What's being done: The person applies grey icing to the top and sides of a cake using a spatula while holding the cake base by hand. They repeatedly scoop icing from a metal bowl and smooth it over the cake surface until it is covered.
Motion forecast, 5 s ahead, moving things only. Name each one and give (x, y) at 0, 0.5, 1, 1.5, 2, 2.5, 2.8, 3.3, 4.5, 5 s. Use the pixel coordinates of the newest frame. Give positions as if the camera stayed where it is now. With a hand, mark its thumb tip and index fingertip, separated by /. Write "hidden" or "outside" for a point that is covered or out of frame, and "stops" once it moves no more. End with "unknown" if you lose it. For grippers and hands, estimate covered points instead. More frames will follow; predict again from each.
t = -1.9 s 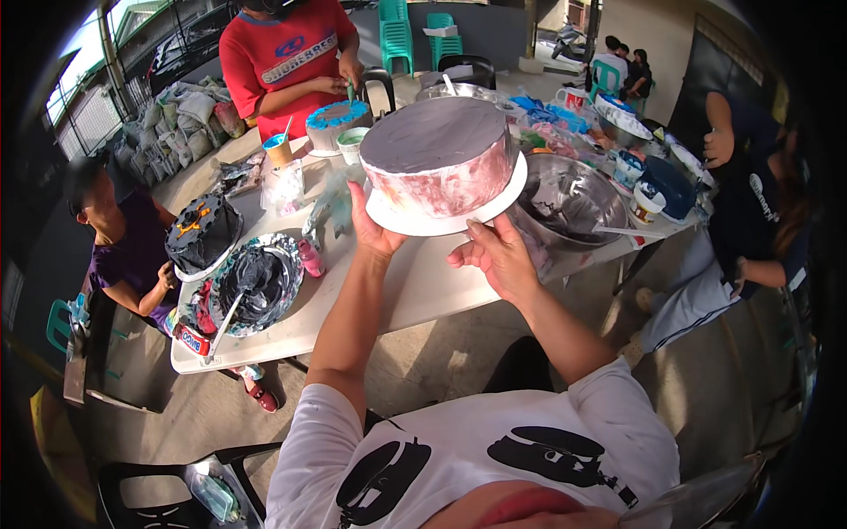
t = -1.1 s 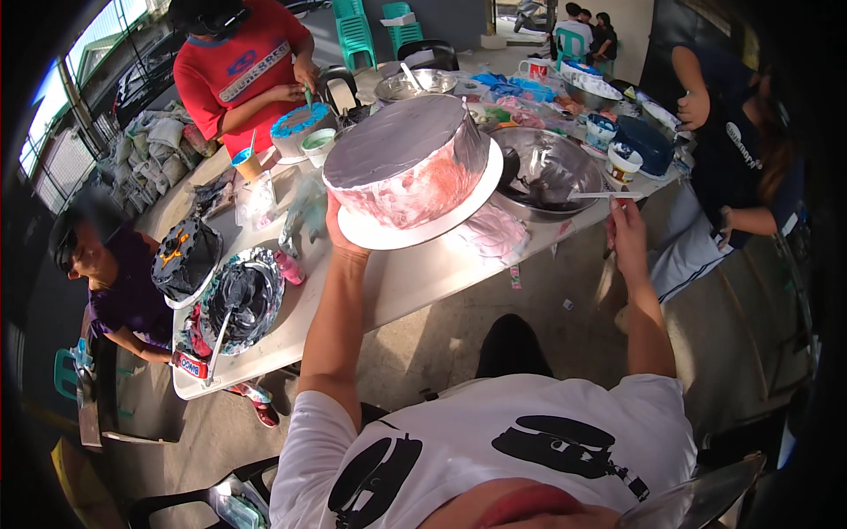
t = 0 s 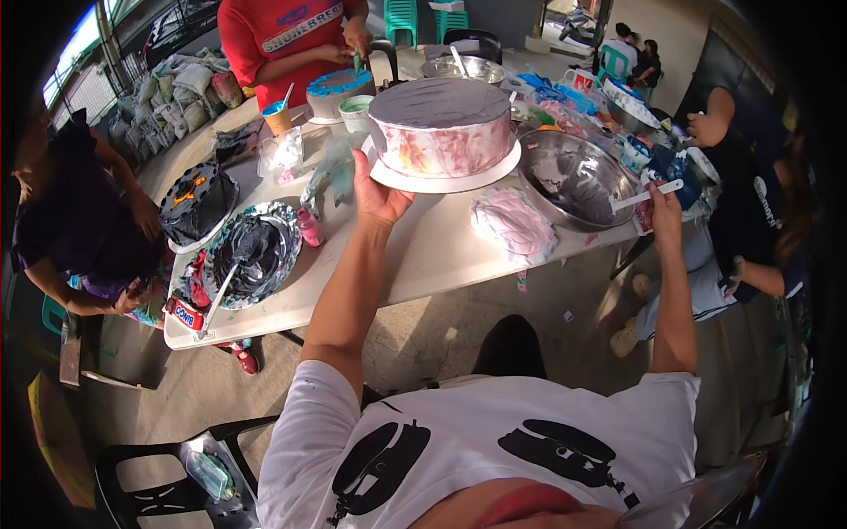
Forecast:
grey-iced cake on white board: (441, 134) (444, 156) (447, 158) (440, 154) (438, 150) (440, 149) (442, 151) (445, 153) (443, 154) (442, 146)
white-handled spatula: (635, 200) (631, 208) (649, 201) (652, 147) (620, 111) (587, 88) (551, 74) (531, 61) (542, 57) (578, 61)
left hand: (352, 151)/(399, 136) (361, 155)/(390, 141) (364, 158)/(395, 146) (374, 162)/(401, 148) (369, 160)/(396, 146) (365, 158)/(394, 145) stops
right hand: (651, 185)/(645, 188) (655, 202)/(648, 203) (670, 204)/(663, 202) (691, 148)/(678, 148) (636, 77)/(629, 84) (579, 54)/(577, 63) (546, 26)/(554, 51) outside/(530, 20) (534, 2)/(544, 26) outside/(590, 3)

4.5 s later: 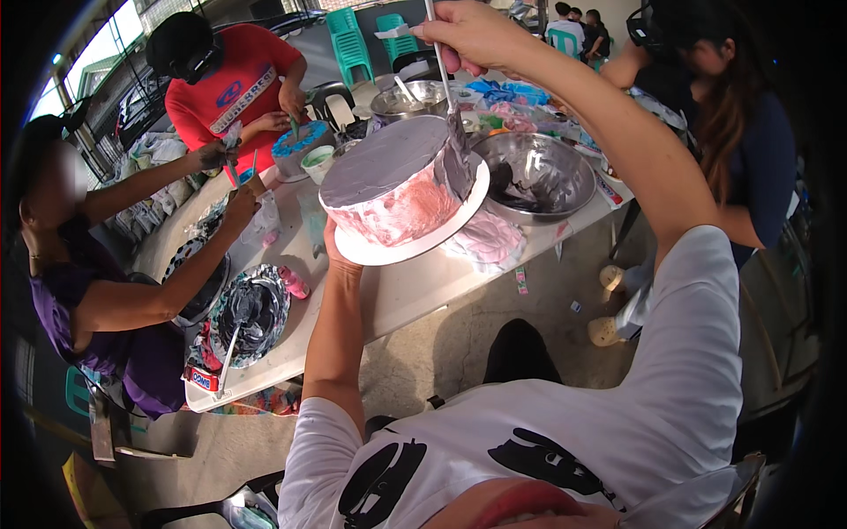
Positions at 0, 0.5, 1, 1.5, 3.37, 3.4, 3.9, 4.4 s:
white-handled spatula: (443, 77) (472, 69) (438, 82) (426, 79) (595, 166) (595, 167) (587, 183) (597, 189)
right hand: (421, 26)/(441, 44) outside/(472, 5) (413, 38)/(433, 52) (397, 34)/(421, 52) (605, 142)/(602, 146) (605, 147)/(602, 150) (609, 165)/(604, 169) (627, 181)/(618, 183)

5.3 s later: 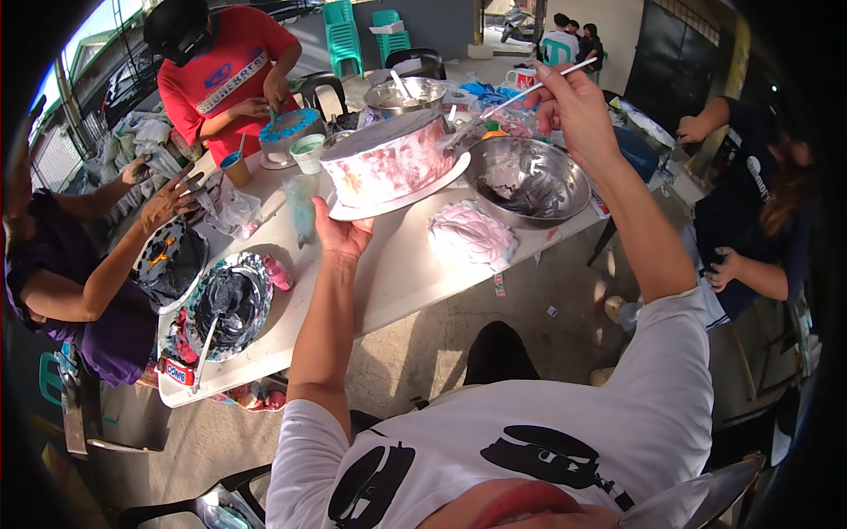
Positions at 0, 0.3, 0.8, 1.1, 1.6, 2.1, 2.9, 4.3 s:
white-handled spatula: (510, 102) (496, 83) (481, 84) (485, 79) (478, 78) (468, 61) (474, 57) (454, 50)
right hand: (542, 66)/(538, 78) (507, 46)/(511, 56) (478, 51)/(484, 57) (481, 43)/(487, 54) (471, 38)/(480, 51) (464, 9)/(478, 25) (470, 7)/(486, 27) outside

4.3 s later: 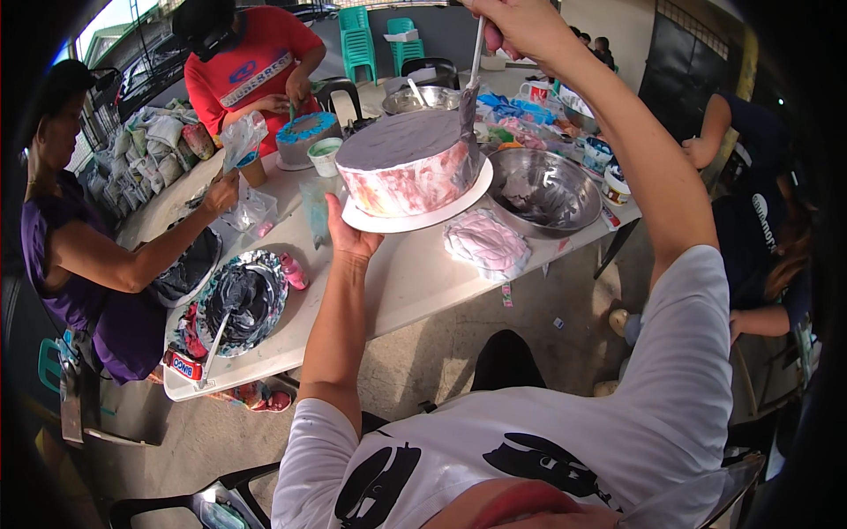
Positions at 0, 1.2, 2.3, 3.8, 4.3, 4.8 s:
grey-iced cake on white board: (412, 168) (410, 168) (404, 168) (397, 162) stops
white-handled spatula: (476, 66) (503, 72) (574, 111) (466, 112) (499, 100) (469, 83)
right hand: outside/(479, 12) (505, 9)/(517, 30) (599, 75)/(592, 82) (448, 112)/(466, 107) (505, 63)/(511, 71) (453, 59)/(465, 65)

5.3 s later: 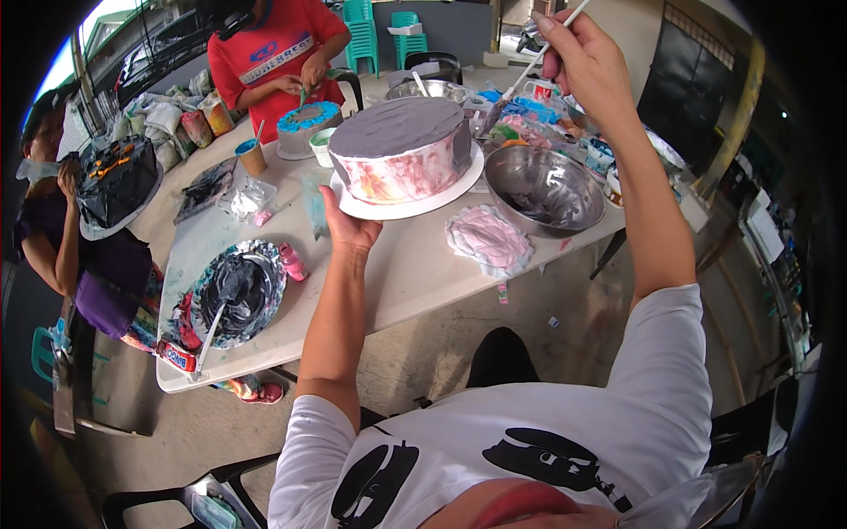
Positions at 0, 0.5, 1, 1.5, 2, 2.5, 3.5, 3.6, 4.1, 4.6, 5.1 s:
grey-iced cake on white board: (402, 155) (406, 157) (405, 156) (405, 155) (403, 153) (399, 157) (399, 164) (396, 166) (404, 159) (410, 158) (419, 143)
white-handled spatula: (527, 71) (489, 77) (499, 96) (479, 73) (572, 77) (608, 205) (586, 219) (588, 220) (579, 206) (608, 204) (607, 178)
right hand: (538, 22)/(536, 33) (480, 43)/(487, 51) (492, 59)/(497, 69) (471, 28)/(480, 41) (616, 44)/(604, 48) (622, 192)/(622, 192) (613, 209)/(609, 209) (614, 210)/(610, 210) (598, 198)/(596, 197) (639, 211)/(634, 208) (652, 191)/(644, 189)

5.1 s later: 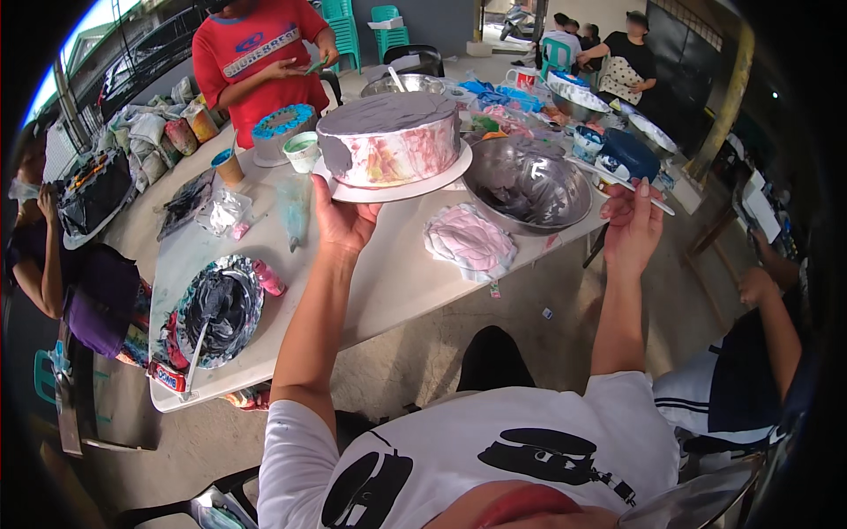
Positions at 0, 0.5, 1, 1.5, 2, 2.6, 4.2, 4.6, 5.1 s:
grey-iced cake on white board: (392, 144) (378, 153) (377, 152) (377, 153) hidden hidden (371, 149) stops
white-handled spatula: (596, 171) (525, 138) (504, 128) (467, 98) (460, 79) (456, 68) (500, 84) (440, 93) (436, 76)
right hand: (645, 184)/(635, 181) (575, 122)/(571, 122) (534, 107)/(537, 110) (471, 66)/(472, 72) (456, 26)/(462, 39) outside/(472, 16) (535, 37)/(526, 44) (425, 68)/(438, 75) (427, 29)/(435, 35)

